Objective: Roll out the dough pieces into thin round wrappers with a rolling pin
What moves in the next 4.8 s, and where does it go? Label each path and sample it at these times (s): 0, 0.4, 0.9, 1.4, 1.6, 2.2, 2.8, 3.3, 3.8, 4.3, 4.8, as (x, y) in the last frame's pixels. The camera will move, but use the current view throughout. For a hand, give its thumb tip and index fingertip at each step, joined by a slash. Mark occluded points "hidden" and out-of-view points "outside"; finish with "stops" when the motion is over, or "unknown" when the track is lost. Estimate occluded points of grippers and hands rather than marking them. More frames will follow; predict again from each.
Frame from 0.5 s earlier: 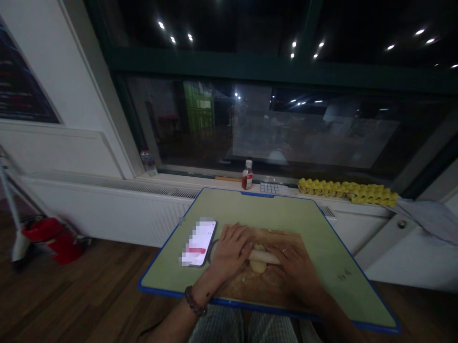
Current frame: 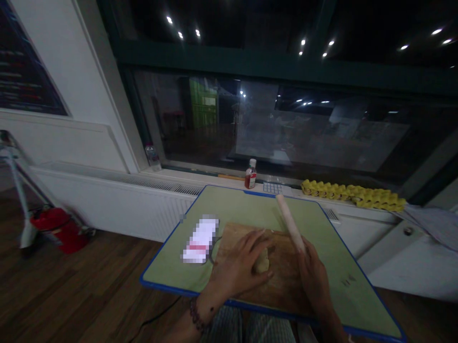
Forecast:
wooden rolling pin: (292, 227) (284, 231) (287, 230) (286, 230) (284, 229) (265, 243) (259, 250) (260, 245) (270, 237) (263, 243) (261, 247)
left hand: (269, 274)/(274, 243) (267, 275)/(276, 251) (276, 267)/(263, 251) (264, 271)/(256, 252) (259, 276)/(254, 248) (252, 272)/(251, 250) (254, 272)/(254, 260) (255, 273)/(251, 254) (262, 269)/(254, 252) (259, 271)/(253, 249) (258, 270)/(258, 252)
right hand: (300, 250)/(297, 239) (295, 251)/(293, 238) (297, 250)/(293, 238) (297, 251)/(293, 238) (296, 252)/(292, 240) (285, 259)/(279, 247) (279, 263)/(269, 250) (280, 261)/(272, 247) (287, 255)/(283, 243) (284, 261)/(278, 248) (281, 264)/(275, 250)

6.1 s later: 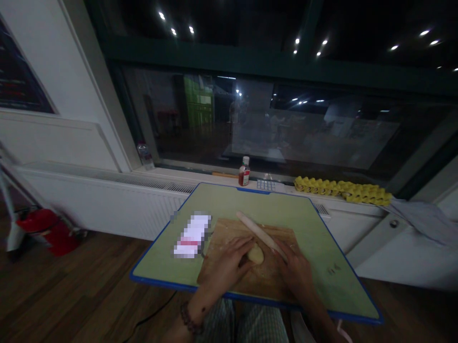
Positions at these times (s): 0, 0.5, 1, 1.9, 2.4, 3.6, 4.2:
wooden rolling pin: (260, 232) (261, 235) (257, 238) (263, 234) (267, 231) (252, 247) (254, 244)
left hand: (252, 264)/(257, 242) (265, 265)/(252, 242) (263, 259)/(259, 243) (261, 268)/(257, 244) (261, 270)/(262, 236) (243, 223)/(242, 211) (242, 224)/(241, 217)
right hand: (277, 250)/(273, 239) (277, 252)/(274, 240) (271, 256)/(267, 246) (278, 252)/(275, 242) (281, 251)/(277, 241) (270, 254)/(262, 244) (271, 235)/(266, 229)

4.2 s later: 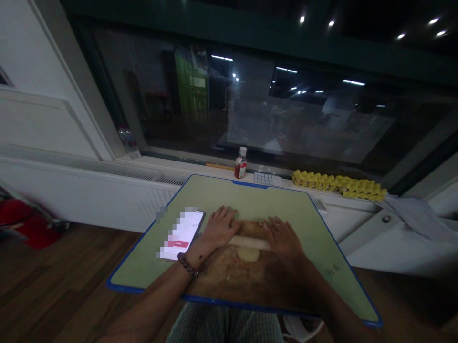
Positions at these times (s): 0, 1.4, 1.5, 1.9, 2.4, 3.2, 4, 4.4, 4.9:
wooden rolling pin: (250, 243) (248, 256) (248, 251) (246, 237) (265, 217) (259, 224) (260, 224) (259, 224) (256, 235)
left hand: (238, 222)/(237, 214) (232, 244)/(239, 227) (233, 236)/(239, 223) (237, 218)/(236, 207) (250, 277)/(256, 242) (256, 262)/(255, 249) (253, 238)/(256, 240) (255, 252)/(259, 241) (251, 249)/(253, 233)
right hand: (269, 234)/(263, 226) (269, 249)/(262, 231) (269, 245)/(260, 230) (258, 230)/(256, 219) (278, 225)/(275, 227) (278, 228)/(273, 229) (278, 227)/(274, 229) (278, 227)/(274, 229) (271, 231)/(268, 230)

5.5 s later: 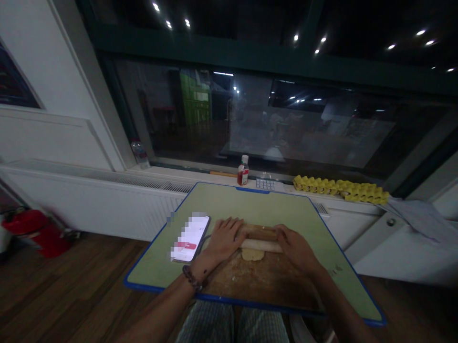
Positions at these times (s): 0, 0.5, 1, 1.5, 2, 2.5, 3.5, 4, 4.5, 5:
wooden rolling pin: (258, 245) (261, 248) (260, 246) (259, 246) (259, 253) (257, 250) (251, 249) (250, 250) (251, 238) (252, 241)
left hand: (244, 232)/(244, 223) (245, 234)/(241, 217) (243, 230)/(240, 219) (241, 230)/(244, 222) (242, 239)/(246, 229) (238, 236)/(242, 227) (235, 235)/(238, 226) (237, 235)/(241, 228) (237, 219)/(239, 212) (242, 226)/(241, 223)
right hand: (277, 232)/(271, 232) (279, 230)/(272, 229) (277, 217)/(271, 217) (276, 217)/(273, 217) (277, 232)/(272, 228) (275, 230)/(268, 227) (267, 234)/(260, 225) (266, 239)/(259, 230) (265, 228)/(258, 221) (268, 230)/(258, 223)

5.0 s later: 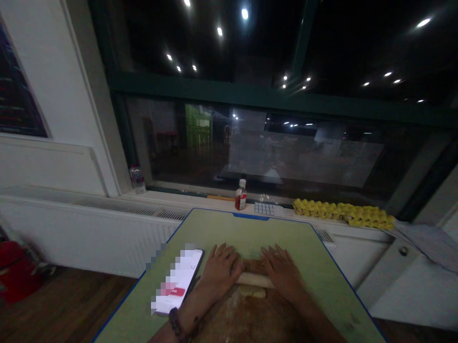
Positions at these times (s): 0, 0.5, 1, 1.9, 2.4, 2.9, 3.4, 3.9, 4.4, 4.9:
wooden rolling pin: (252, 280) (253, 294) (263, 268) (273, 263) (267, 264) (265, 265) stops
flat round dough piece: (253, 291) (253, 291) (253, 291) (253, 297) (254, 298) (253, 301) stops
left hand: (240, 262)/(240, 258) (239, 290)/(242, 275) (231, 292)/(232, 260) (245, 299)/(247, 292) (247, 288)/(251, 289) (247, 291)/(252, 290) (248, 290)/(252, 291) (248, 291)/(252, 287) (248, 291)/(252, 293) (255, 298)/(254, 300)
right hand: (270, 266)/(259, 257) (266, 280)/(261, 268) (278, 290)/(274, 279) (268, 289)/(265, 281) (262, 292)/(262, 287) (260, 292)/(261, 288) (258, 294)/(259, 288) (259, 295)/(260, 287) (258, 298)/(259, 289) (259, 299)/(261, 288)

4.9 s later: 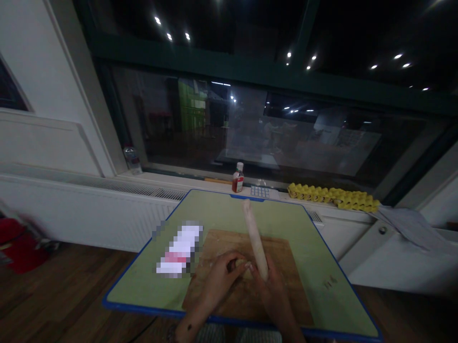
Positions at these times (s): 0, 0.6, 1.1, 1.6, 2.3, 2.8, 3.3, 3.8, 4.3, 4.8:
wooden rolling pin: (255, 239) (258, 240) (262, 238) (263, 238) (274, 238) (270, 232) (253, 263) (251, 254) (251, 259) (250, 260)
left hand: (249, 263)/(248, 266) (246, 261)/(245, 264) (246, 259)/(245, 266) (241, 251)/(242, 263) (247, 266)/(250, 252) (247, 266)/(252, 256) (242, 245)/(243, 233) (241, 240)/(243, 233) (240, 245)/(246, 233) (238, 245)/(246, 231)
right hand: (252, 264)/(254, 257) (253, 266)/(253, 259) (255, 263)/(254, 259) (257, 263)/(256, 258) (271, 259)/(265, 260) (270, 258)/(265, 252) (264, 271)/(255, 254) (264, 239)/(258, 230) (266, 245)/(258, 234) (264, 245)/(257, 233)

